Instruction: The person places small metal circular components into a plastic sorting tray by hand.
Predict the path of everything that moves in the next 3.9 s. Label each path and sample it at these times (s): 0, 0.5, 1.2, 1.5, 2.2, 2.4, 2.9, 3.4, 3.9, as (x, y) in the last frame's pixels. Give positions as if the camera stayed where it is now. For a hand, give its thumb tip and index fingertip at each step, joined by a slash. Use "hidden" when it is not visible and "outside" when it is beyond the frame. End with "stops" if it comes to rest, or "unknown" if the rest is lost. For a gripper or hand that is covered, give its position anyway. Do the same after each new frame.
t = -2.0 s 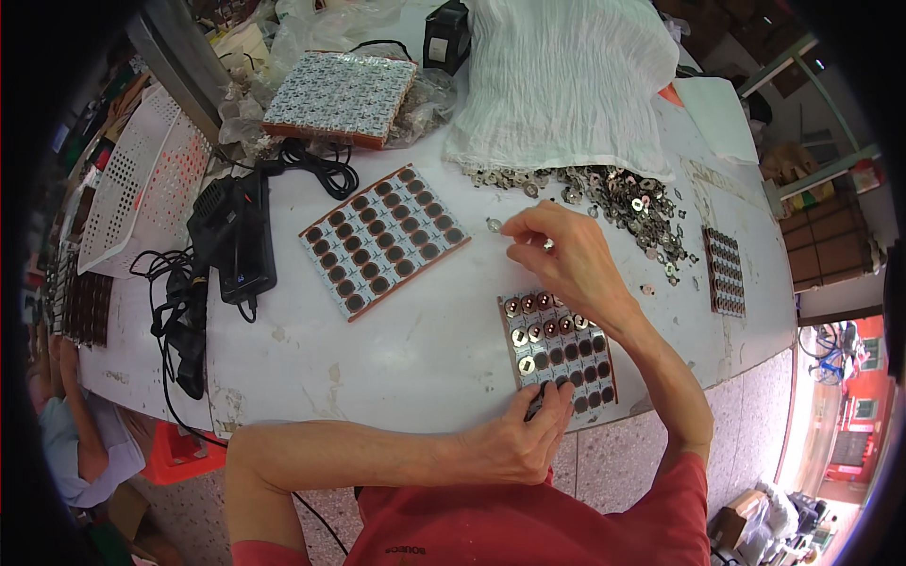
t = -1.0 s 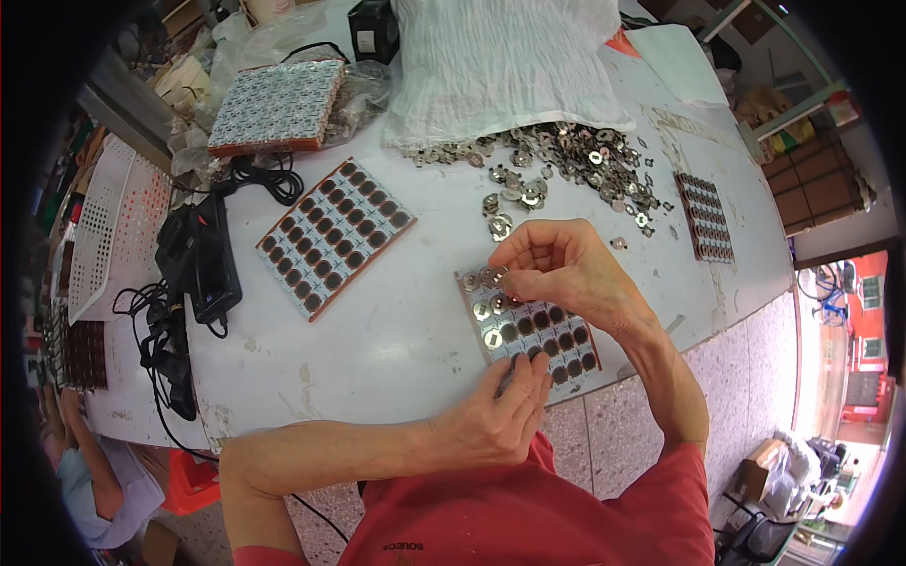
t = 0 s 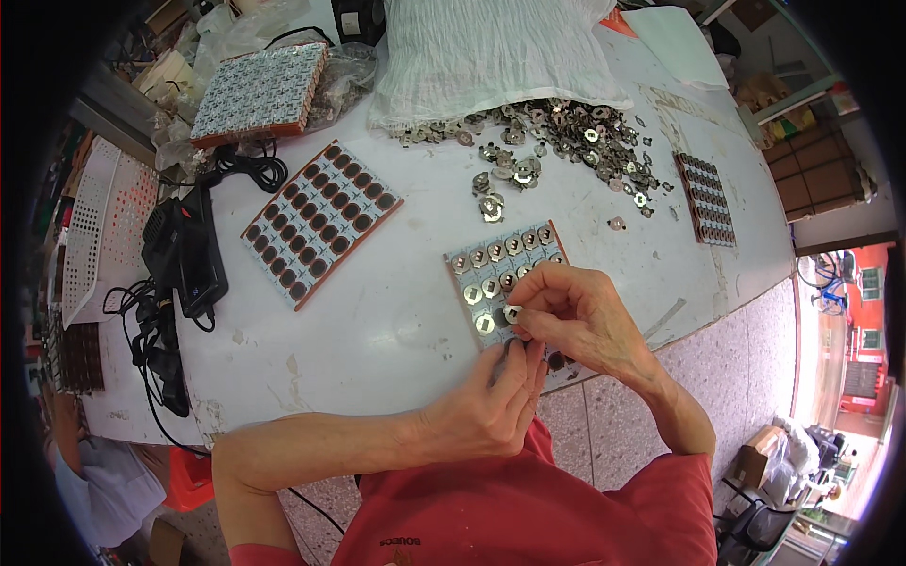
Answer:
right hand: (526, 317)/(512, 307) (535, 315)/(512, 307) (540, 322)/(531, 305) (512, 320)/(508, 312) (516, 325)/(514, 311) (516, 324)/(511, 311) (521, 315)/(517, 294) (495, 185)/(493, 171) (499, 182)/(502, 173)

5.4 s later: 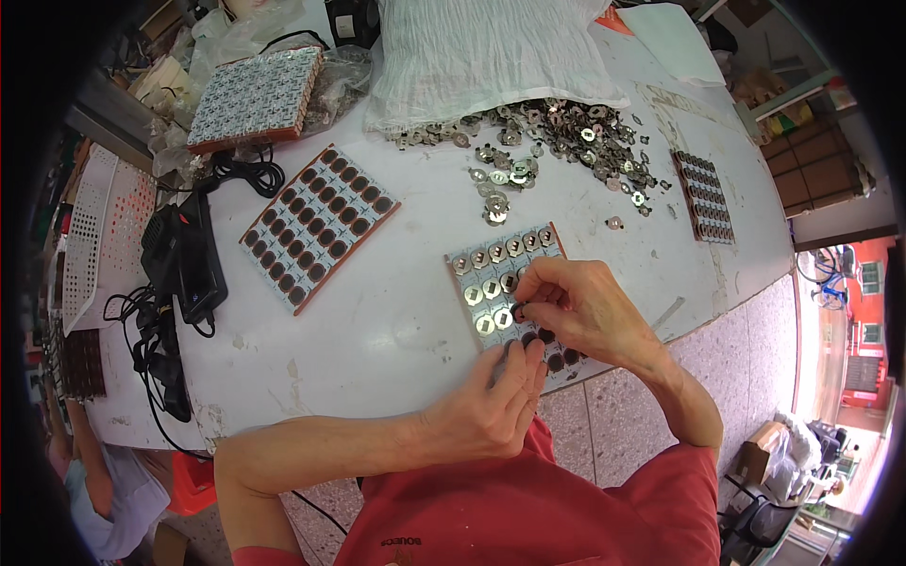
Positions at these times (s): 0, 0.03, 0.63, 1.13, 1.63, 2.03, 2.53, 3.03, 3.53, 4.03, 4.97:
right hand: (531, 309)/(526, 298) (531, 310)/(526, 298) (530, 312)/(524, 302) (528, 312)/(526, 310) (528, 309)/(527, 309) (527, 311)/(526, 304) (530, 313)/(530, 311) (527, 316)/(526, 309) (526, 314)/(527, 310) (530, 316)/(532, 305) (484, 160)/(488, 160)

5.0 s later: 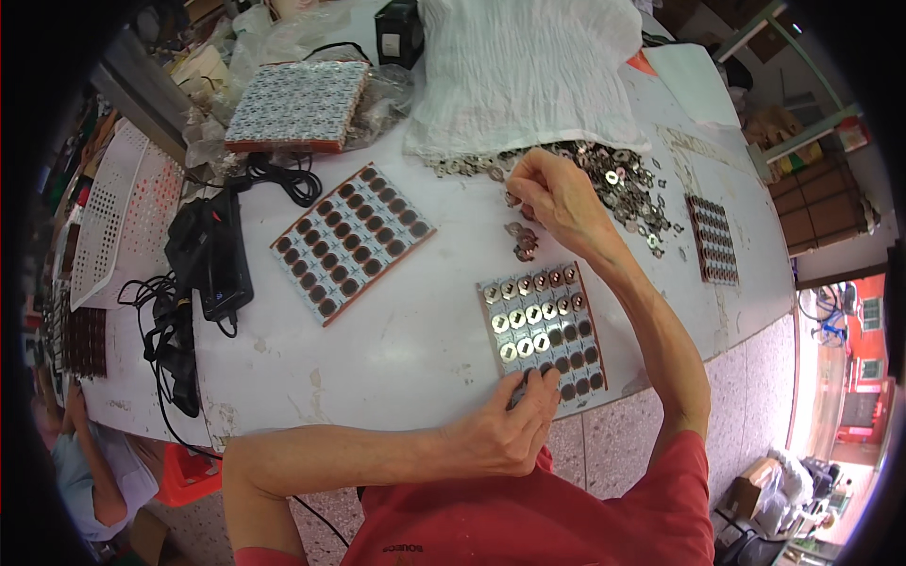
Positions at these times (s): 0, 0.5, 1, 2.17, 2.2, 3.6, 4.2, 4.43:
small metal disc: (510, 188) (586, 284) (584, 308) (556, 330) stops
right hand: (513, 194)/(516, 194) (589, 283)/(576, 277) (583, 311)/(576, 304) (563, 334)/(556, 326) (562, 333)/(555, 326) (554, 332)/(551, 325) (558, 338)/(559, 329) (557, 340)/(557, 328)

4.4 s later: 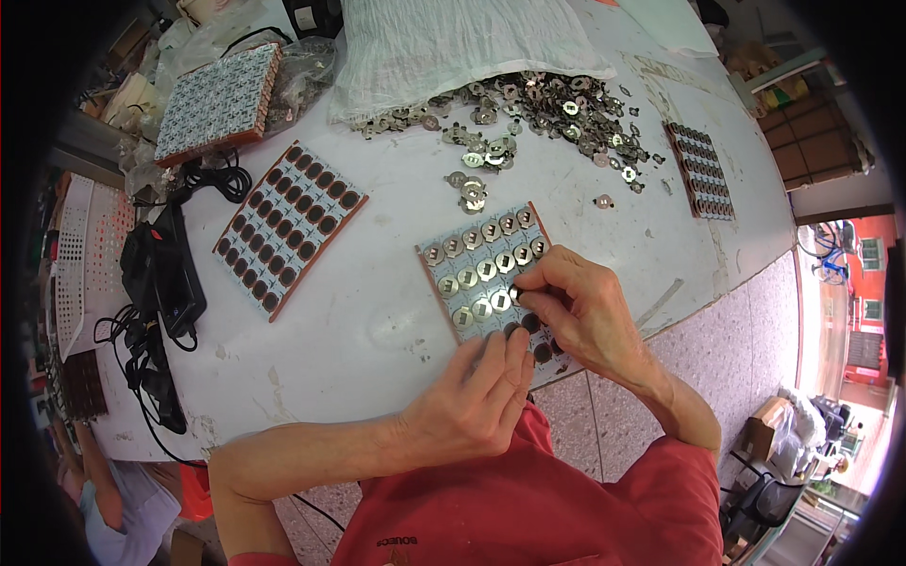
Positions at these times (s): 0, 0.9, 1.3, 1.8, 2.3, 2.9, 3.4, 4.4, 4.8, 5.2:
small metal disc: hidden (478, 155) (484, 150) (539, 224) (536, 282) (535, 285) stops
right hand: (530, 299)/(528, 285) (492, 168)/(485, 148) (494, 158)/(496, 156) (546, 220)/(536, 218) (545, 285)/(536, 279) (542, 285)/(541, 272) (544, 290)/(541, 276) (547, 289)/(547, 278) (517, 232)/(524, 206) (484, 153)/(485, 133)

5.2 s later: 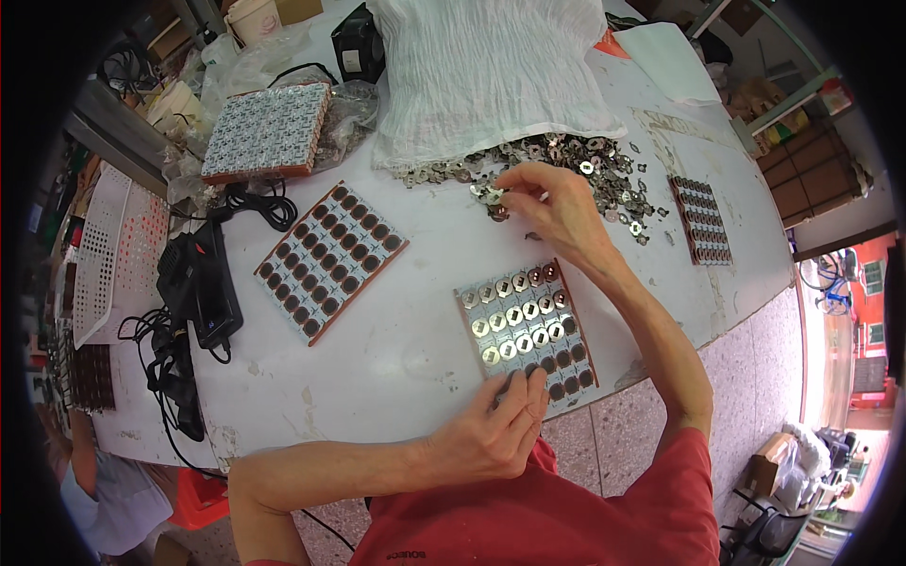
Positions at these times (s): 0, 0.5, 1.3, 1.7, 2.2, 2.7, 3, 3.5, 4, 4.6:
small metal disc: hidden (530, 240) (525, 233) (522, 245) (568, 311) (568, 322) (567, 327) (566, 333) (567, 325) (565, 325)
right hand: (507, 207)/(508, 188) (539, 243)/(539, 231) (536, 238)/(530, 222) (531, 241)/(522, 229) (568, 318)/(560, 305) (568, 323)/(568, 316) (569, 332)/(569, 322) (570, 333)/(567, 325) (568, 323)/(566, 316) (573, 329)/(571, 319)

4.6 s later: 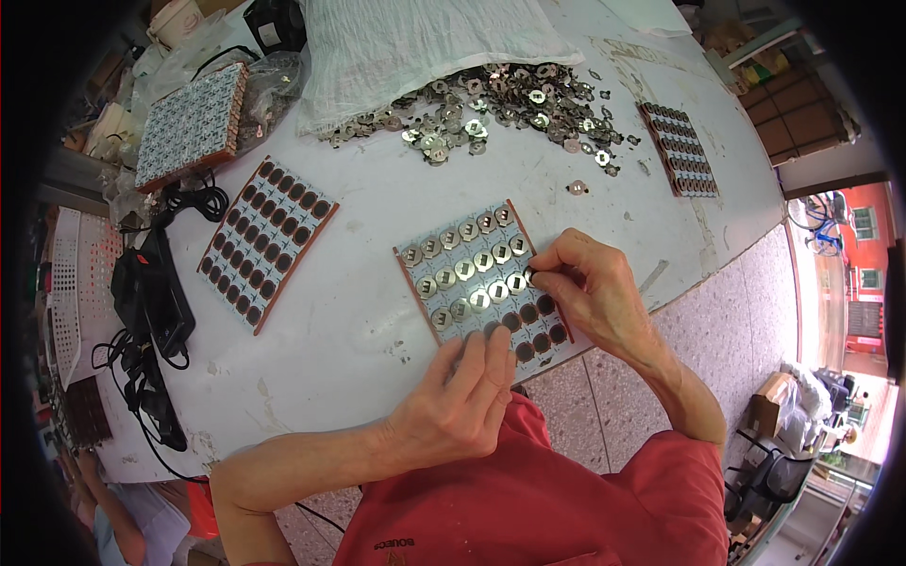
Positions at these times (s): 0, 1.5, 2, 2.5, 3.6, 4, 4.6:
plastic sorting tray with metal discs: (483, 294) (468, 263) stops
small metal disc: (532, 275) (511, 246) stops
small metal disc: hidden (495, 224) (443, 319) stops
left hand: (492, 390)/(498, 354) (483, 397)/(483, 346) (484, 392)/(480, 351) (483, 391)/(482, 351) (483, 400)/(476, 370) (482, 395)/(477, 363) (481, 391)/(481, 352)
right hand: (543, 278)/(541, 267) (503, 225)/(495, 214) (457, 316)/(449, 305) (458, 308)/(454, 296) (460, 323)/(457, 315) (466, 309)/(461, 297) (453, 146)/(452, 132)

